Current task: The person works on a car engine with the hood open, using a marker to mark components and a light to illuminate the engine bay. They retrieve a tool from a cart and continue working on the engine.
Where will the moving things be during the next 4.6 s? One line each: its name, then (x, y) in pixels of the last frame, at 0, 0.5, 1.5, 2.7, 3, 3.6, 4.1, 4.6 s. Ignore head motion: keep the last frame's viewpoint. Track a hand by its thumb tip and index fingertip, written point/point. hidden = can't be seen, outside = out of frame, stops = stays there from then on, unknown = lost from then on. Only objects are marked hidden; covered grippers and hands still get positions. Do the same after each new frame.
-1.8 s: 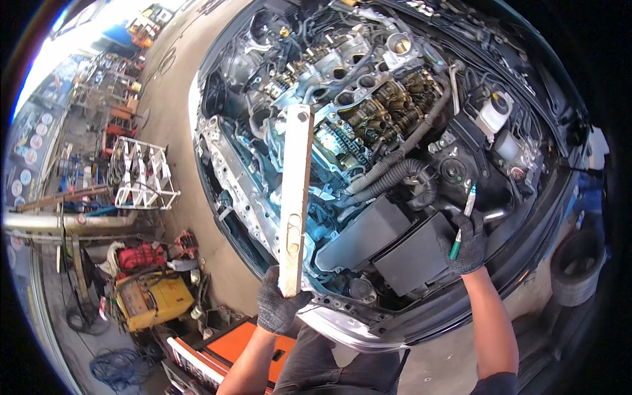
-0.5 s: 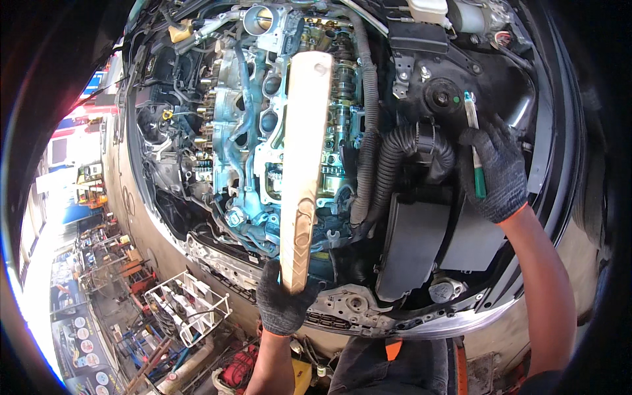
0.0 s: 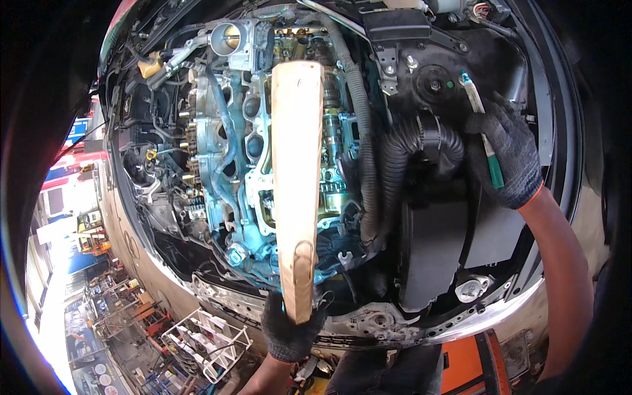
long tan LED work light: (297, 190) (284, 202) (274, 175) (268, 199) (270, 202) (255, 201) (262, 198) (338, 185)
white paint marker with green cap: (484, 131) (485, 136) (498, 132) (488, 127) stops
left hand: (323, 309)/(295, 293) (337, 314)/(299, 291) (329, 298)/(304, 277) (318, 314)/(285, 297) (321, 318)/(287, 301) (318, 316)/(285, 301) (320, 314)/(286, 298) (341, 304)/(309, 280)
right hand: (482, 140)/(476, 124) (476, 147)/(472, 127) (494, 143)/(480, 126) (484, 134)/(474, 122) (484, 135)/(478, 124) (483, 133)/(477, 121) (483, 134)/(477, 122) (483, 138)/(477, 129)

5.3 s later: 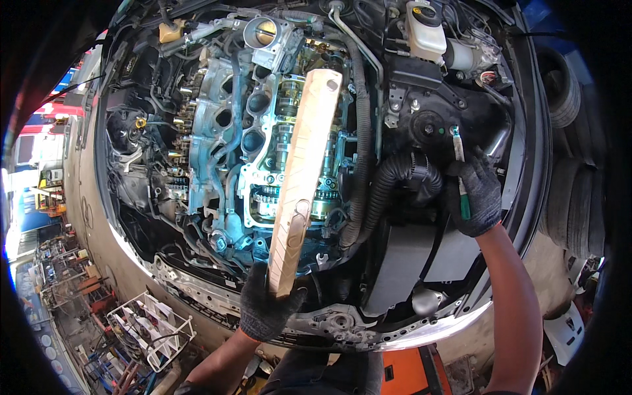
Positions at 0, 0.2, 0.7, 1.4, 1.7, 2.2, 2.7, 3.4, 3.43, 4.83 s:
long tan LED work light: (303, 182) (275, 174) (235, 140) (227, 205) (204, 250) (218, 270) (226, 196) (247, 133) (247, 133) (287, 147)
white paint marker with green cap: (461, 173) (461, 172) (456, 169) (451, 164) (454, 162) (457, 159) (473, 165) (352, 106) (346, 104) (307, 143)
left hand: (302, 293)/(274, 272) (298, 287)/(270, 270) (292, 286)/(265, 269) (308, 338)/(279, 326) (299, 357)/(268, 350) (293, 362)/(264, 353) (261, 317)/(232, 296) (250, 256)/(222, 224) (250, 255)/(222, 224) (242, 277)/(223, 246)
right hand: (455, 181)/(453, 169) (457, 179)/(454, 170) (448, 182)/(448, 164) (443, 176)/(445, 153) (445, 174)/(447, 155) (447, 173)/(449, 151) (463, 169)/(468, 141) (327, 104)/(329, 101) (320, 104)/(323, 99) (291, 168)/(292, 145)

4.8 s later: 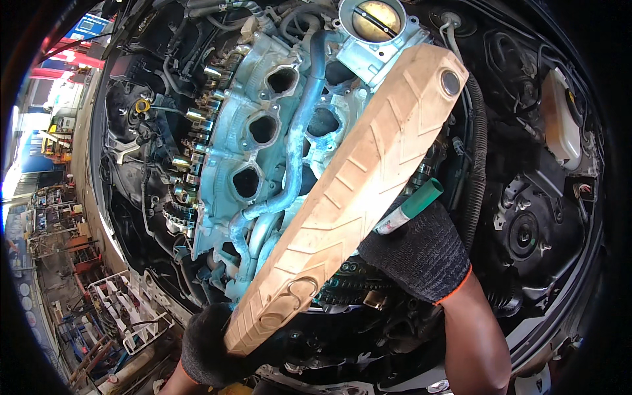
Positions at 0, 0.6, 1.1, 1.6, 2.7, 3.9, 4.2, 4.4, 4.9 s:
long tan LED work light: (346, 196) (341, 187) (340, 188) (340, 188) (327, 182) (321, 185) (333, 194) (367, 206) (340, 223)
white paint marker with green cap: (392, 220) (392, 218) (390, 221) (391, 219) (387, 220) (400, 213) (442, 212) (443, 222) (407, 227)
left hand: (259, 356)/(237, 315) (259, 350)/(238, 311) (260, 358)/(236, 309) (259, 359)/(236, 310) (253, 347)/(229, 308) (256, 349)/(224, 300) (265, 350)/(237, 321) (276, 378)/(251, 346) (332, 384)/(311, 347)
right hand: (360, 252)/(369, 215) (357, 245)/(366, 232) (350, 255)/(362, 229) (354, 250)/(367, 230) (355, 252)/(364, 229) (367, 233)/(379, 219) (407, 233)/(422, 221) (413, 243)/(426, 227) (390, 240)/(402, 231)

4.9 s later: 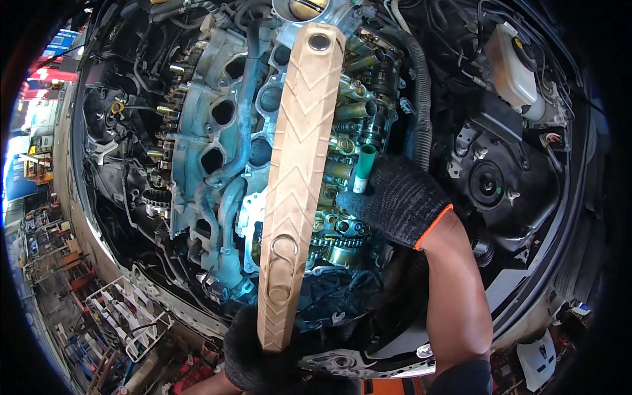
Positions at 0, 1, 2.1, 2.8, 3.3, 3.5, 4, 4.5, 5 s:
long tan LED work light: (296, 186) (315, 186) (325, 188) (326, 189) (324, 190) (325, 191) (325, 191) (321, 191) (319, 193)
white paint marker with green cap: (360, 184) (377, 166) hidden hidden hidden hidden hidden hidden hidden
left hand: (308, 346)/(283, 309) (309, 343)/(286, 315) (301, 350)/(279, 315) (302, 354)/(280, 316) (301, 357)/(276, 315) (299, 358)/(273, 317) (302, 359)/(273, 316) (301, 354)/(271, 312) (296, 355)/(269, 315)
right hand: (344, 195)/(358, 188) (352, 187)/(373, 179) unknown

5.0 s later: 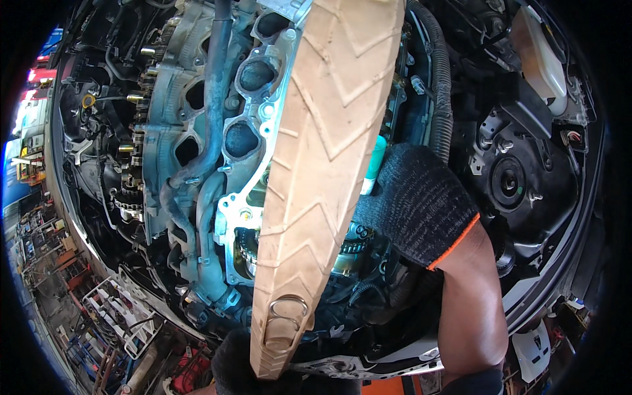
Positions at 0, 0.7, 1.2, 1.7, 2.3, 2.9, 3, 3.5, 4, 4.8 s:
long tan LED work light: (313, 186) (314, 186) (269, 178) (238, 171) (237, 171) (241, 169) (242, 167) (142, 229) (150, 373) outside
white paint marker with green cap: hidden hidden hidden (350, 168) (351, 168) (349, 169) (357, 159) (359, 125) (444, 260) outside
left hand: (291, 369)/(259, 328) (290, 361)/(261, 325) (286, 362)/(258, 330) (283, 357)/(257, 330) (282, 357)/(261, 332) (290, 363)/(258, 328) (293, 366)/(254, 320) (262, 387)/(209, 345) outside outside

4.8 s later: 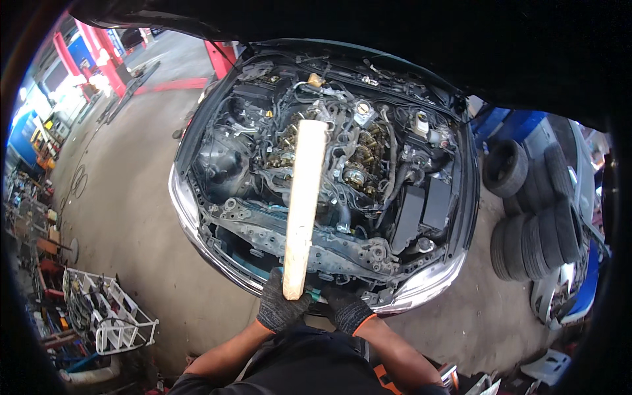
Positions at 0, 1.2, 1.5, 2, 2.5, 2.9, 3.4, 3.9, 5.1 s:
long tan LED work light: (303, 209) (356, 283) (400, 326) outside outside outside outside (317, 319) (308, 194)
white paint marker with green cap: (319, 295) (361, 376) outside outside hidden hidden hidden hidden hidden
left hand: (310, 295)/(297, 276) (337, 356)/(342, 341) (345, 384)/(351, 373) outside outside outside outside (220, 318)/(219, 311) (205, 187)/(189, 185)
right hand: (324, 307)/(324, 294) (359, 377)/(363, 371) outside outside outside outside outside (282, 344)/(293, 337) (270, 225)/(285, 220)

